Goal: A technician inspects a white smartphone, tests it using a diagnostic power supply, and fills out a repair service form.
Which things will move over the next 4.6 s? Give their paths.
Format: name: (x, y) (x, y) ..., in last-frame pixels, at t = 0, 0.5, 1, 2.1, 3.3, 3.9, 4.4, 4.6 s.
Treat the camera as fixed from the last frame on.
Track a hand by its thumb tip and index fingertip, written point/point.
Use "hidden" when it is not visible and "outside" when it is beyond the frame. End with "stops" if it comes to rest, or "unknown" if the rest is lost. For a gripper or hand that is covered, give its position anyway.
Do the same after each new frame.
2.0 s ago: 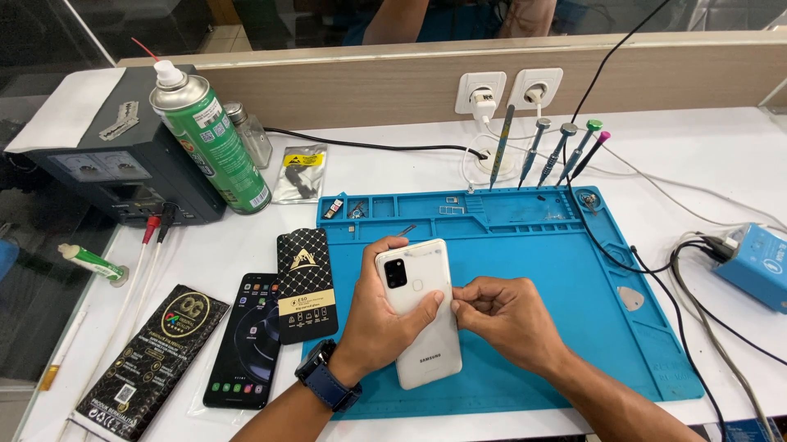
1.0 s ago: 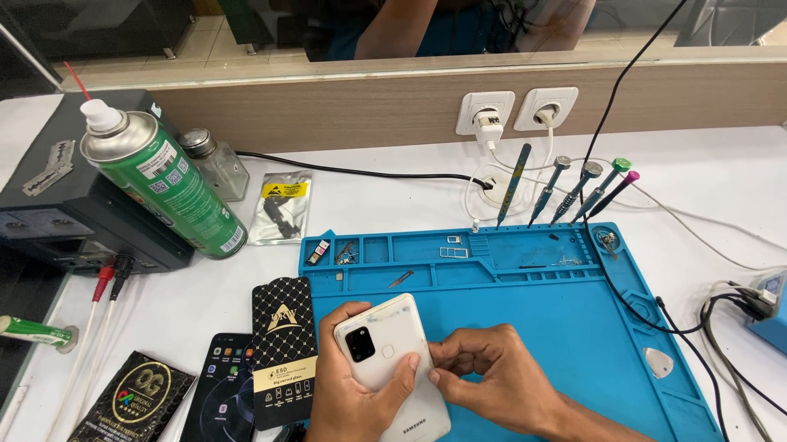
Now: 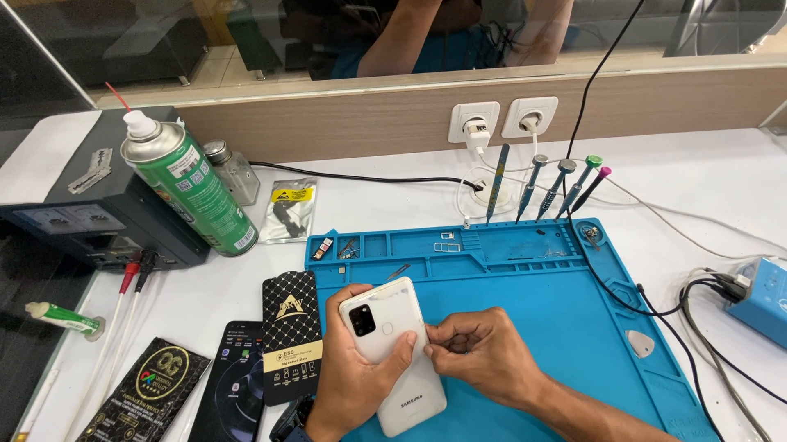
white Samsung smartphone: (395, 356) (387, 366) (385, 380) (383, 377) (401, 399) (429, 385) (464, 376) (460, 372)
left hand: (412, 336)/(370, 290) (409, 341)/(371, 291) (404, 340)/(365, 287) (399, 340)/(361, 285) (416, 351)/(391, 296) (451, 354)/(424, 327) (493, 360)/(480, 339) (495, 361)/(473, 328)
right hand: (425, 346)/(420, 347) (432, 344)/(433, 351) (436, 344)/(424, 333) (429, 346)/(428, 318) (470, 296)/(467, 289) (450, 341)/(446, 296) (501, 327)/(493, 318) (503, 320)/(492, 295)

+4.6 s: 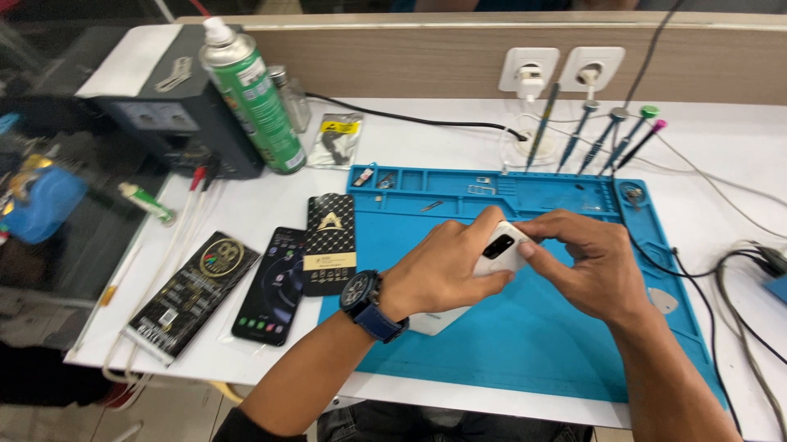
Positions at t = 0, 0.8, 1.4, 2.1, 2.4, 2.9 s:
white Samsung smartphone: (477, 273) (172, 310) (197, 298) (179, 307) stops
black and gold patterned screen protector pack: (330, 244) (330, 244) (330, 244) (339, 248) (327, 276) (281, 391)
left hand: (511, 275)/(495, 245) (224, 263)/(157, 236) (241, 257)/(186, 232) (339, 220)/(325, 190) (314, 235)/(309, 215) outside/(248, 344)
right hand: (525, 245)/(519, 223) (509, 255)/(510, 243) (520, 244)/(515, 234) (515, 250)/(516, 243) (503, 269)/(501, 249) (412, 375)/(403, 342)

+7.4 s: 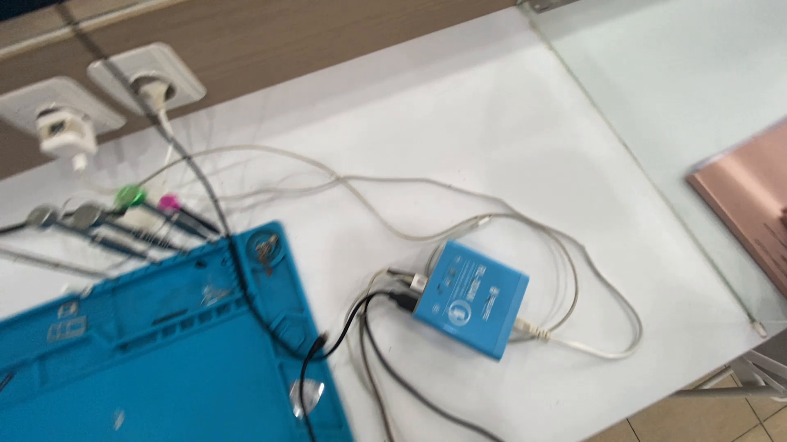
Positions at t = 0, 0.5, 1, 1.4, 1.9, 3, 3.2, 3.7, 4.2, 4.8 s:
pink and white service form pad: (753, 209) (524, 315) (382, 380) (303, 417) (289, 423) outside outside (207, 430) (114, 418) (119, 414)

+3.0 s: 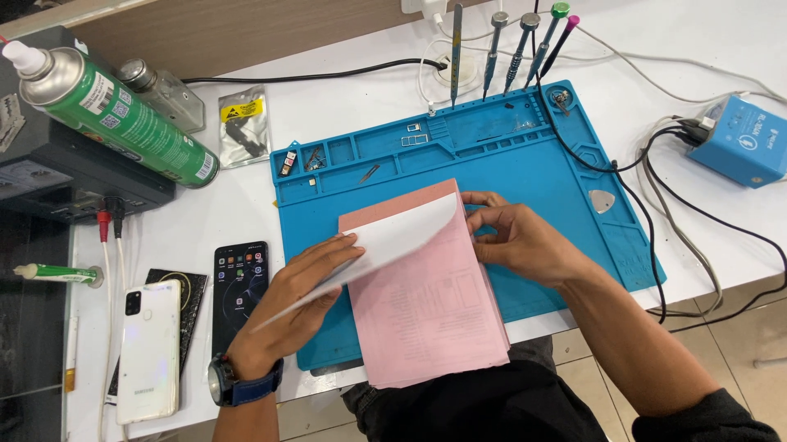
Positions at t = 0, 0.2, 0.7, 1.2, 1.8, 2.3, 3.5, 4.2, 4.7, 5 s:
pink and white service form pad: (421, 285) (414, 279) (409, 268) (375, 227) (372, 229) (371, 234) (362, 240) (435, 218) stops
black pen: hidden hidden hidden (621, 297) (614, 295) (511, 257) (517, 275) (634, 151) stops
left hand: (338, 295)/(365, 251) (354, 310)/(357, 246) (332, 224)/(333, 200) (251, 193)/(270, 214) (255, 198)/(281, 200) (261, 207)/(287, 217) (206, 225)/(171, 183) (316, 301)/(298, 262) (415, 347)/(374, 356) (415, 345)/(371, 362)
right hand: (466, 254)/(455, 244) (427, 256)/(423, 219) (432, 209)/(429, 187) (599, 302)/(613, 302) (608, 292)/(583, 288) (481, 266)/(490, 243) (482, 299)/(478, 249) (584, 173)/(600, 127) unknown

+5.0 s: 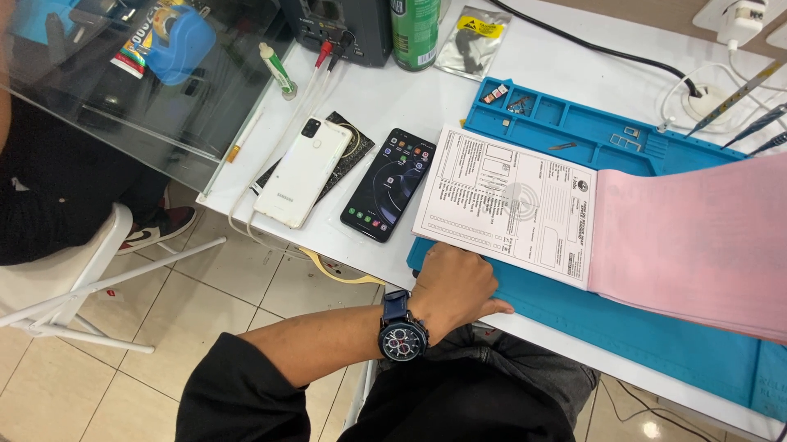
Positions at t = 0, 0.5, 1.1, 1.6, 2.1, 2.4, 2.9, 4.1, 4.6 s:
pink and white service form pad: (587, 228) (590, 233) (568, 235) (569, 235) (599, 242) (634, 239) (631, 200) (579, 211) (582, 197)
black pen: outside outside (768, 411) (753, 400) (758, 406) (708, 390) outside (776, 185) (643, 388)
left hand: (506, 309)/(458, 297) (595, 257)/(583, 208) (635, 217)/(618, 179) (610, 227)/(604, 185) (678, 209)/(651, 190) outside/(777, 155) (666, 100)/(641, 94) (522, 333)/(525, 276) (548, 238)/(532, 251)

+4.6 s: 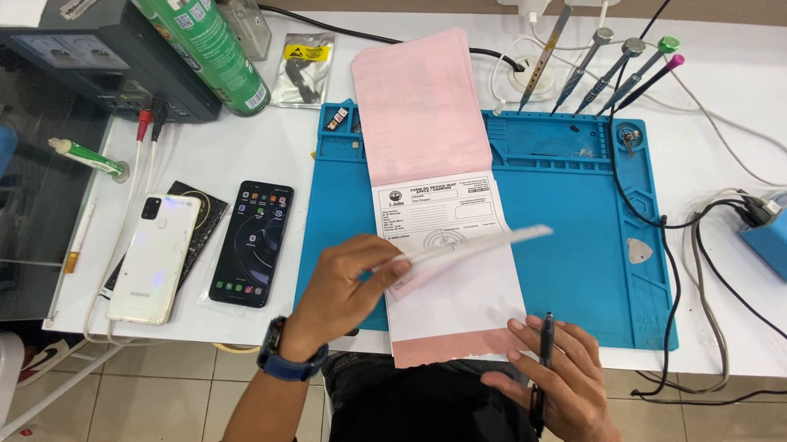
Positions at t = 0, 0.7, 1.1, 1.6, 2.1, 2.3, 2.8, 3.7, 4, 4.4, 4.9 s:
pink and white service form pad: (437, 209) (447, 216) (446, 221) (441, 208) (442, 208) (446, 207) (445, 204) (452, 205) (446, 198) (445, 199) (439, 201)
black pen: (541, 374) (570, 396) (540, 399) (520, 375) (529, 378) (529, 376) (528, 375) (529, 366) (530, 366) (572, 360) (566, 348)
left hand: (405, 268)/(405, 278) (399, 239)/(367, 275) (368, 171)/(383, 216) (415, 228)/(416, 232) (397, 123)/(386, 98) (413, 147)/(421, 102) (401, 282)/(421, 273) (411, 159)/(418, 131) (368, 61)/(355, 23) (390, 295)/(367, 225) (433, 365)/(414, 331)
right hand: (484, 377)/(510, 351) (547, 431)/(530, 390) (502, 423)/(500, 396) (489, 367)/(484, 367) (516, 392)/(490, 375) (512, 393)/(491, 375) (505, 386)/(494, 374) (505, 391)/(496, 369) (510, 396)/(495, 368) (498, 349)/(555, 340) (514, 361)/(540, 318)

